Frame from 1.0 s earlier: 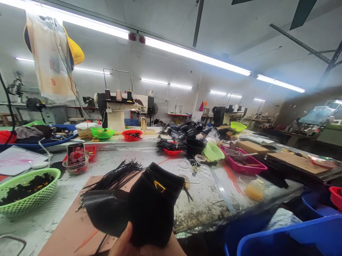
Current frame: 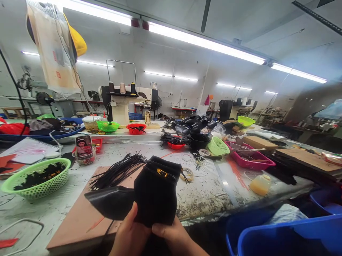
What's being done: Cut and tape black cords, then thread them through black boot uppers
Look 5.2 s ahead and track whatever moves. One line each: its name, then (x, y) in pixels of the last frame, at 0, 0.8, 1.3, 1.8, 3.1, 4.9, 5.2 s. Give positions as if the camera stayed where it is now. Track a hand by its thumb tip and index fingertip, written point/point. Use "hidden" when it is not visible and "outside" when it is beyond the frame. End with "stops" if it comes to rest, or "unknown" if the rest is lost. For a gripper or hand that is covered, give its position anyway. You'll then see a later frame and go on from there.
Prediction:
black boot upper with gold buckle: (145, 195) (146, 195) (146, 195) (146, 194) hidden hidden (146, 158)
right hand: (152, 233)/(147, 204) (153, 234)/(147, 203) (153, 233)/(147, 199) (151, 233)/(146, 198) (164, 137)/(164, 135) (173, 140)/(170, 140) (167, 150)/(163, 146)

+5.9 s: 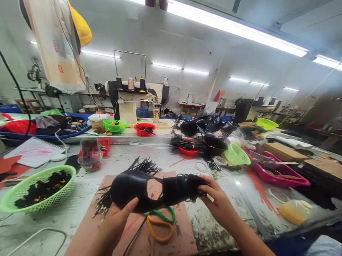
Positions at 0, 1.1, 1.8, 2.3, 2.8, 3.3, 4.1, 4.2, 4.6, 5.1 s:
black boot upper with gold buckle: (155, 191) (192, 167) (171, 127) stops
green and yellow scissors: (156, 221) (156, 221) (156, 221) (156, 221) (156, 214) (179, 196) (179, 181) (177, 179) (172, 176) (172, 175)
long black cord: (136, 235) (136, 235) (136, 235) (136, 235) (145, 229) (142, 220) (142, 217) (142, 216) (142, 215) (146, 221)
right hand: (201, 193)/(195, 192) (212, 169)/(212, 171) (168, 142)/(168, 141) (193, 230)/(189, 223) (169, 222)/(161, 202) (183, 204)/(177, 189) (175, 186)/(176, 176) (174, 185)/(174, 175) (173, 183)/(172, 173) (174, 181)/(173, 173)

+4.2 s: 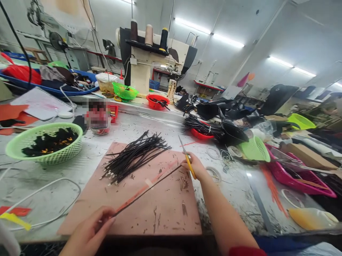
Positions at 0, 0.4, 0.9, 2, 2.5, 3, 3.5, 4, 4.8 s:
green and yellow scissors: (188, 159) (182, 155) (182, 154) (182, 158) (227, 182) (252, 203) stops
roll of masking tape: (213, 175) (213, 175) (213, 175) (213, 175) (213, 175) (211, 167) (198, 214) (201, 217) (200, 222)
long black cord: (148, 189) (148, 190) (149, 193) (152, 191) (154, 178) (156, 164) (167, 182) (164, 188) (172, 191)
right hand: (181, 164)/(182, 154) (179, 161)/(179, 151) (180, 160)/(180, 152) (181, 163)/(182, 154) (224, 184)/(229, 178) (210, 178)/(205, 176) (173, 205)/(180, 207) (169, 208)/(172, 200) (175, 211)/(180, 202)

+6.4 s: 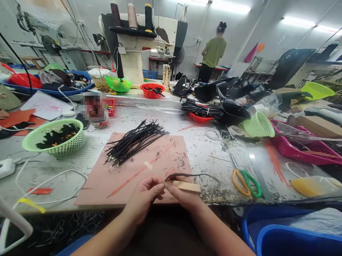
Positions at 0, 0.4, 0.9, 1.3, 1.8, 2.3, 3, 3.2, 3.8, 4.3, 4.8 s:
green and yellow scissors: (242, 176) (242, 176) (242, 176) (242, 176) (242, 176) (242, 176) (242, 176) (242, 176) (227, 183) (183, 202) (138, 179)
roll of masking tape: (186, 186) (185, 183) (185, 184) (185, 185) (203, 164) stops
long black cord: (174, 176) (174, 185) (173, 195) (164, 193) (168, 197) (174, 173) (174, 164) (169, 163) (165, 167) (162, 169) (118, 164)
left hand: (167, 185)/(163, 188) (167, 186)/(162, 191) (168, 187)/(166, 193) (165, 185)/(159, 190) (166, 199)/(160, 198) (177, 174)/(170, 183) (170, 177)/(162, 184) (167, 175)/(160, 182) (161, 179)/(158, 181) (158, 177)/(154, 181) (118, 165)/(115, 168)
right hand: (165, 182)/(167, 184) (164, 184)/(162, 186) (166, 188)/(166, 189) (163, 183)/(166, 186) (190, 164)/(185, 161) (183, 170)/(183, 171) (188, 139)/(184, 133) (205, 148)/(201, 140) (219, 183)/(219, 169) (179, 213)/(172, 201) (138, 188)/(136, 186)

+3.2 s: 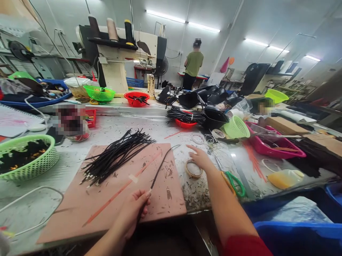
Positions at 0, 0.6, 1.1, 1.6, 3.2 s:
green and yellow scissors: (231, 181) (215, 189) (170, 221) (120, 202) hidden
long black cord: (156, 176) (151, 181) (148, 184) (97, 185) (121, 197)
left hand: (154, 191)/(147, 199) (147, 196)/(145, 198) (144, 195)/(140, 199) (97, 186)/(95, 190) (139, 154)/(139, 154)
right hand: (192, 155)/(188, 147) (208, 190)/(207, 175) (167, 234)/(162, 219) (122, 210)/(120, 207) (198, 168)/(198, 164)

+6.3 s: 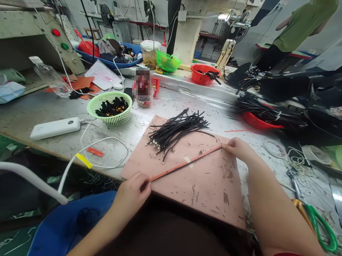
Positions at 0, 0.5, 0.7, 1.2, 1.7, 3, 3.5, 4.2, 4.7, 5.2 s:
roll of masking tape: (261, 179) (261, 179) (261, 177) (260, 209) (247, 207) (255, 211) (278, 213) (259, 204) (260, 205) (262, 203)
long black cord: (184, 165) (176, 162) (195, 161) (219, 179) (211, 176) (226, 172) (220, 171) (224, 170) (226, 170) (231, 181)
left hand: (146, 182)/(150, 185) (156, 174)/(152, 177) (185, 174)/(178, 175) (217, 181)/(214, 176) (206, 179)/(208, 174) (224, 189)/(214, 190) (224, 185)/(212, 183) (221, 184)/(215, 186) (223, 183)/(219, 186) (232, 189)/(218, 189)
right hand: (222, 146)/(229, 147) (264, 167)/(262, 166) (247, 178)/(249, 178) (229, 187)/(234, 199) (217, 192)/(220, 192) (223, 190)/(225, 185) (230, 185)/(228, 189) (218, 182)/(219, 187) (220, 181)/(218, 181) (222, 183)/(222, 186)

